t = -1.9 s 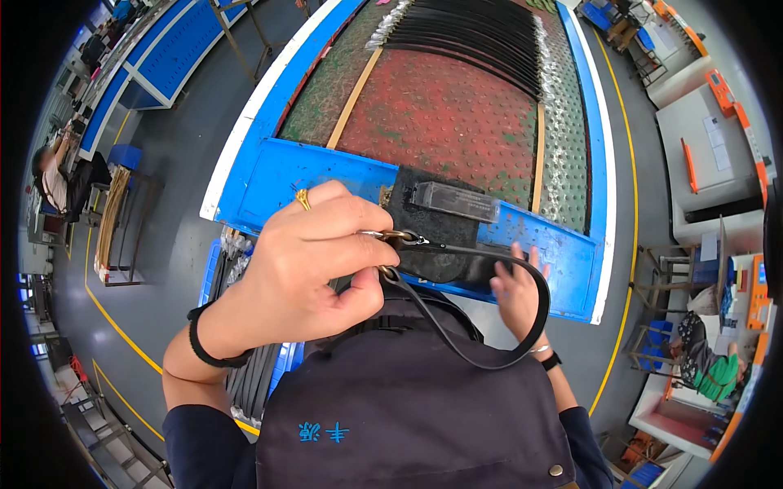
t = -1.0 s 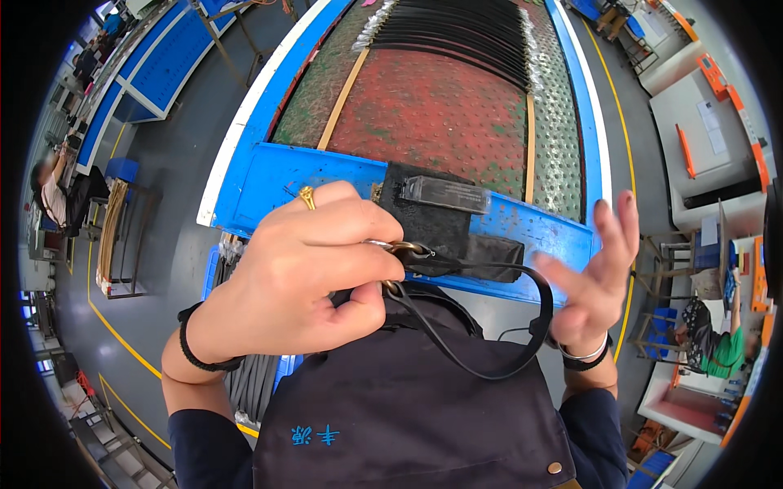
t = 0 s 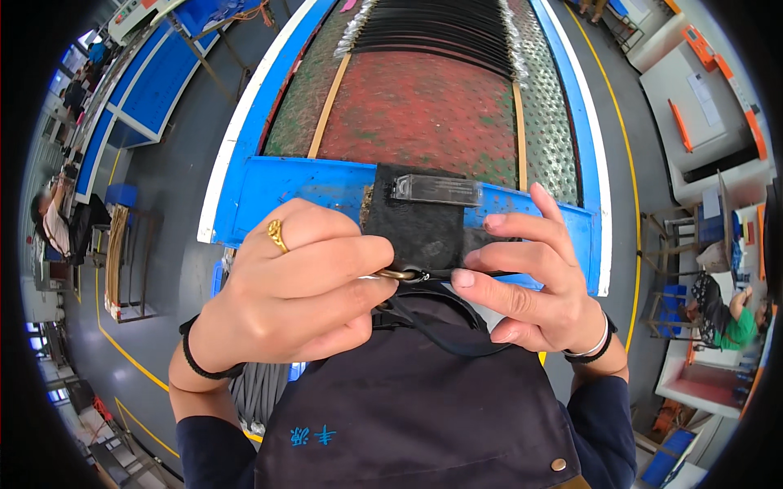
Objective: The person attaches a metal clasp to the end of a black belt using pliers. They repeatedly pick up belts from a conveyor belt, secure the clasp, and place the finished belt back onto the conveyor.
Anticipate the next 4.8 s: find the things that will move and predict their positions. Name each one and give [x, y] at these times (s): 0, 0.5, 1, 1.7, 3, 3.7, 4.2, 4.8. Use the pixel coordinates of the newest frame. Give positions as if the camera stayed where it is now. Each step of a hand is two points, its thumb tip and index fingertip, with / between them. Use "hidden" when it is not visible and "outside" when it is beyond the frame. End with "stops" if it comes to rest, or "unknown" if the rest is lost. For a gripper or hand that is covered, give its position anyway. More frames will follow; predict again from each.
black leather strap with metal clasps: [489, 350] [525, 198] [531, 86] [539, 168] [445, 163] [442, 164] [469, 134] [340, 91]
clear edge-paint roller applicator box: [438, 189] [438, 189] [438, 189] [429, 190] [449, 252] [459, 256] [470, 257] [487, 184]
right hand: [482, 341]/[452, 280] [497, 307]/[468, 250] [477, 275]/[483, 254] [462, 207]/[471, 172] [613, 253]/[594, 151] [603, 272]/[606, 163] [610, 248]/[591, 153] [533, 193]/[537, 168]

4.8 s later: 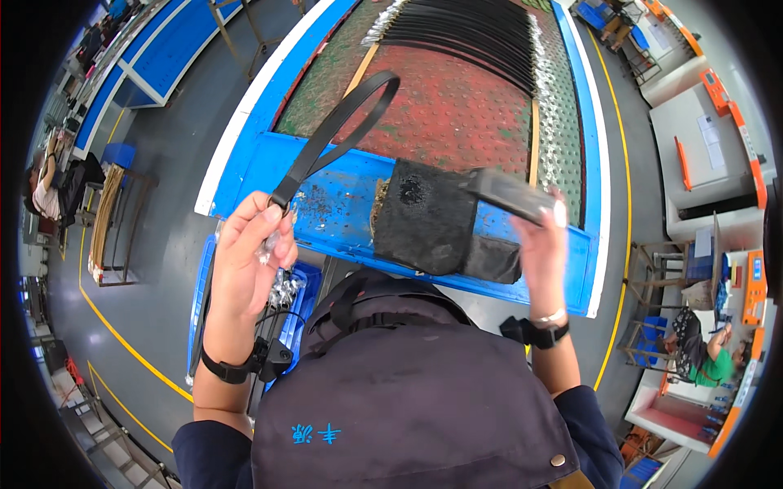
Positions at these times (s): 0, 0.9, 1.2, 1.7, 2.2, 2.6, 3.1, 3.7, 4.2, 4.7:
black leather strap with metal clasps: [390, 78] [525, 35] [562, 34] [568, 42] [530, 61] [514, 143] [544, 192] [532, 189] [536, 201] [541, 201]
clear edge-paint roller applicator box: [511, 196] [456, 196] stops
left hand: [274, 206]/[271, 216] [376, 260]/[377, 255] [403, 281]/[408, 278] [402, 277]/[411, 284] [386, 262]/[386, 255] [365, 250]/[355, 250] [388, 289]/[377, 285] [366, 288]/[358, 281] [365, 271]/[368, 264] [391, 301]/[387, 292]
right hand: [548, 210]/[554, 187] [505, 266]/[502, 247] [454, 351]/[454, 292] [467, 368]/[451, 294] [569, 297]/[551, 256] [505, 273]/[504, 264] [475, 349]/[467, 293] [551, 357]/[534, 319] [531, 282]/[529, 271] [471, 337]/[461, 295]

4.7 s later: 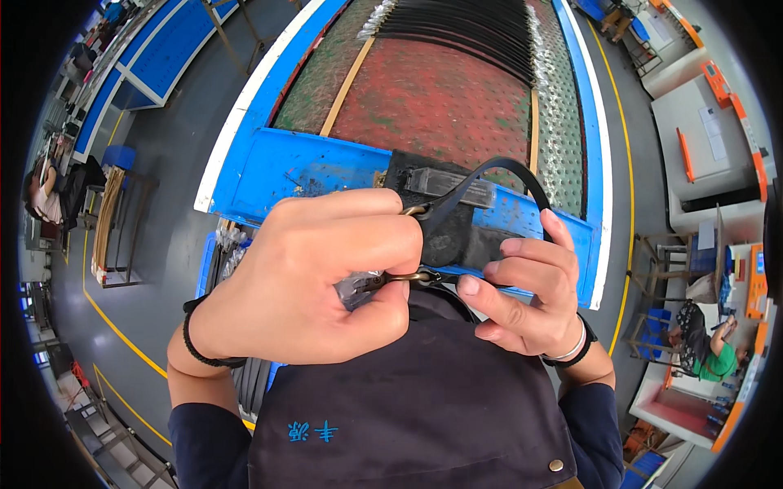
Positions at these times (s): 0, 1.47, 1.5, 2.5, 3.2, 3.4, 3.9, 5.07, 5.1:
black leather strap with metal clasps: [535, 186] [567, 139] [567, 139] [545, 140] [553, 138] [579, 150] [492, 162] [588, 225] [589, 223]
left hand: [380, 291]/[375, 283] [372, 295]/[388, 288] [371, 295]/[387, 288] [356, 277]/[362, 277] [358, 260]/[361, 245] [349, 224]/[340, 219] [387, 194]/[382, 217] [381, 255]/[383, 238] [379, 255]/[382, 238]
right hand: [467, 329]/[455, 285] [489, 349]/[465, 279] [488, 349]/[465, 278] [560, 280]/[558, 238] [495, 262]/[497, 257] [496, 262]/[498, 251] [484, 238]/[472, 191] [474, 259]/[471, 227] [473, 261]/[469, 227]

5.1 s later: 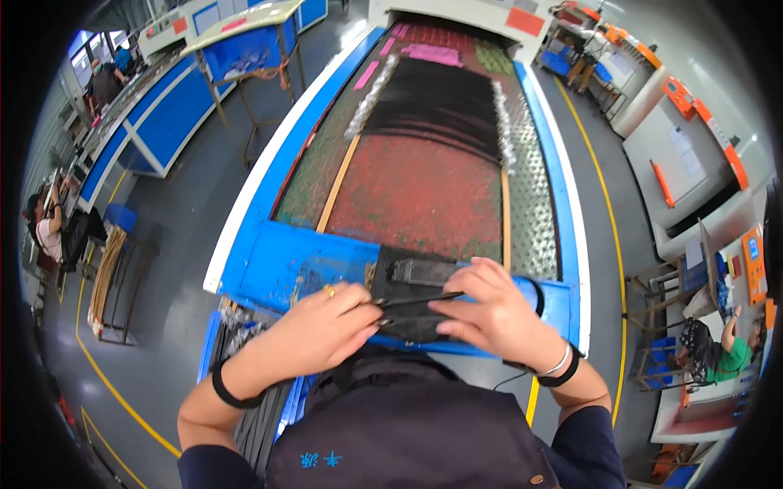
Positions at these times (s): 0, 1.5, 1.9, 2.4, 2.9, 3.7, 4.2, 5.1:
black leather strap with metal clasps: [537, 289] [473, 361] [460, 379] [453, 381] [465, 375] [445, 379] [461, 258] [493, 218]
clear edge-paint roller applicator box: [428, 273] [506, 305] [480, 327] [474, 329] [498, 327] [488, 327] [500, 256] [430, 277]
left hand: [374, 332]/[375, 319] [329, 363]/[335, 356] [334, 372]/[341, 365] [334, 376]/[336, 370] [330, 372]/[336, 362] [364, 373]/[342, 364] [285, 346]/[292, 332] [344, 315]/[347, 304]
right hand: [447, 332]/[442, 306] [572, 314]/[572, 232] [552, 334]/[557, 242] [548, 338]/[557, 245] [580, 332]/[585, 249] [585, 318]/[572, 237] [534, 265]/[533, 246] [471, 342]/[474, 332]

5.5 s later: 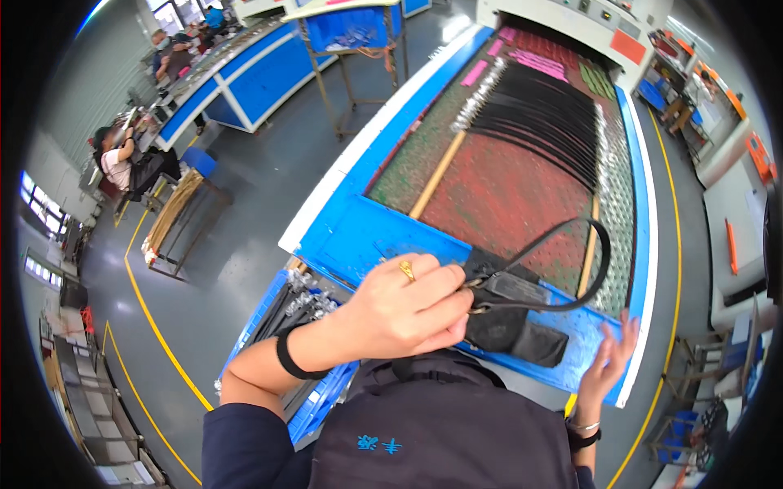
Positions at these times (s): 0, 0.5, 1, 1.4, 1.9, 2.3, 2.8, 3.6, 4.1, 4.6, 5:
black leather strap with metal clasps: [603, 238] [630, 278] [628, 287] [600, 292] [566, 339] [573, 401] [583, 370] [580, 384] [537, 417] [544, 413] [554, 404]
left hand: [451, 306]/[463, 294] [474, 343]/[488, 334] [477, 351]/[484, 343] [465, 350]/[479, 345] [411, 323]/[421, 319] [431, 351]/[451, 342] [431, 361]/[454, 354] [447, 371]/[457, 364] [449, 376]/[459, 370] [457, 373]/[467, 366] [458, 369]/[466, 360]
right hand: [609, 340]/[603, 327] [508, 400]/[521, 351] [506, 409]/[522, 358] [520, 409]/[523, 351] [542, 365]/[543, 358] [564, 390]/[564, 343] [556, 419]/[555, 368] [585, 385]/[565, 355] [537, 421]/[519, 371] [540, 416]/[525, 367] [547, 400]/[533, 346]

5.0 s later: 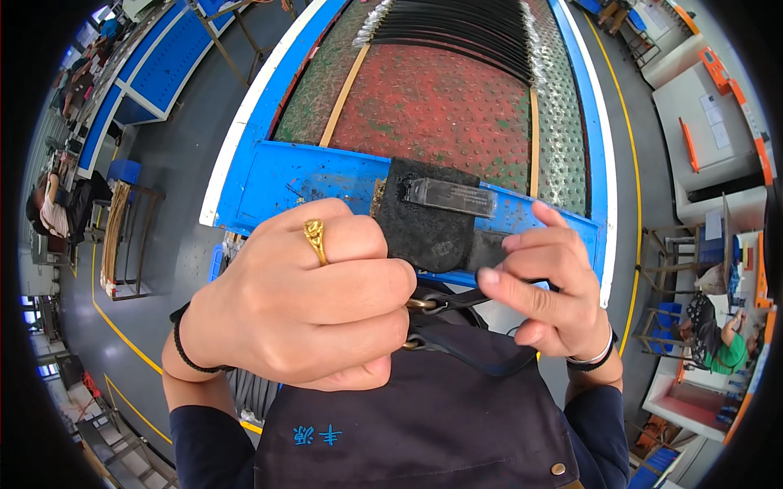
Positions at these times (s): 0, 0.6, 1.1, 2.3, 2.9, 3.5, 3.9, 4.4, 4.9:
black leather strap with metal clasps: [520, 361] [593, 213] [592, 184] [488, 147] [483, 167] [488, 174] [505, 131] [514, 136] [438, 82]
clear edge-paint roller applicator box: [451, 198] [451, 198] [451, 198] [532, 243] [499, 261] [507, 273] [536, 270] [529, 266] [503, 209]
left hand: [370, 329]/[374, 317] [341, 284]/[356, 253] [343, 294]/[354, 262] [343, 275]/[346, 254] [348, 298]/[353, 282] [350, 303]/[353, 284] [345, 301]/[354, 274] [344, 300]/[352, 279] [272, 222]/[273, 225]
right hand: [510, 349]/[477, 275] [485, 279]/[500, 254] [490, 271]/[496, 255] [644, 261]/[634, 165] [622, 268]/[618, 157] [620, 291]/[634, 179] [642, 281]/[637, 181] [636, 272]/[630, 174] [550, 218]/[552, 181]

